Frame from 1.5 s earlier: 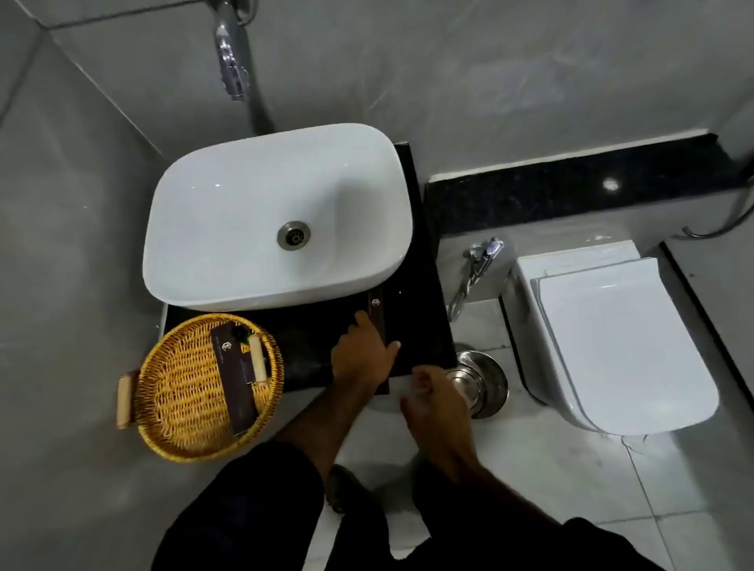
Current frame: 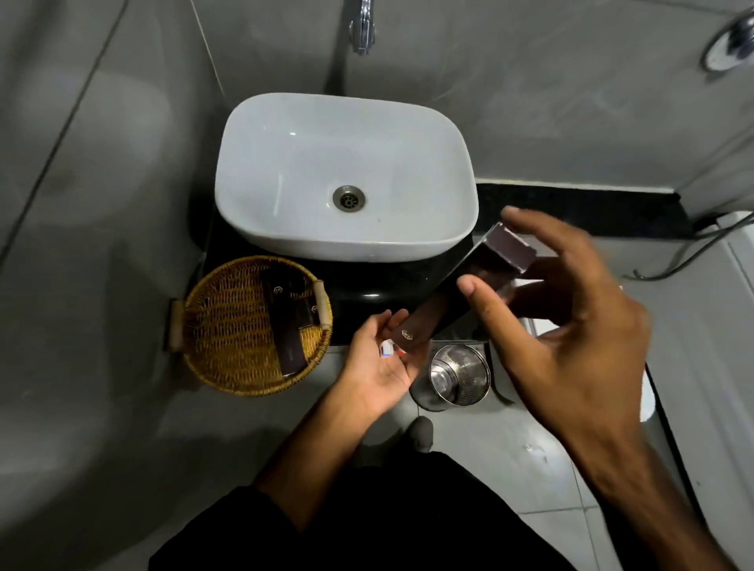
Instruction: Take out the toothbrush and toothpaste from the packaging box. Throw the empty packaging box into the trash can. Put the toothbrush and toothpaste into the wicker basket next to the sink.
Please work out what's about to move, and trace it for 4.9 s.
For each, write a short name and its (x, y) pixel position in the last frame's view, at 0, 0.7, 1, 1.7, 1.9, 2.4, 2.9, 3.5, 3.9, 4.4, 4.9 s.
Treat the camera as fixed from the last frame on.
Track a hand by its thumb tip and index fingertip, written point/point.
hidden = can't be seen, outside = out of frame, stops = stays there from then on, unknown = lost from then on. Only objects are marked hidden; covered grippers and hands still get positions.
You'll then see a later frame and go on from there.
long brown packaging box: (461, 288) (492, 317) (503, 347) (483, 355) (473, 361) (447, 375) stops
white toothbrush: hidden (372, 309) (427, 329) (463, 366) (464, 395) (424, 371) (352, 362) (235, 352) (246, 337) (241, 330) (239, 329)
small toothpaste tube with red cap: (388, 348) (355, 357) (393, 343) (439, 359) (446, 375) (423, 340) (371, 335) (254, 322) (249, 314) (247, 316) (250, 321)
left hand: (396, 312)/(413, 314) (347, 327)/(367, 348) (377, 325)/(391, 355) (441, 354)/(434, 363) (458, 378)/(449, 377) (438, 356)/(430, 345) (354, 350)/(364, 344) (235, 321)/(250, 322) (240, 309)/(238, 310) (231, 315)/(230, 310) (238, 330)/(235, 326)
right hand: (470, 275)/(520, 205) (470, 407)/(470, 403) (445, 398)/(452, 391) (506, 368)/(537, 369) (509, 353)/(510, 347) (445, 347)/(424, 359) (375, 347)/(364, 344) (262, 332)/(260, 337) (255, 321)/(262, 325) (252, 330)/(257, 331) (309, 357)/(296, 356)

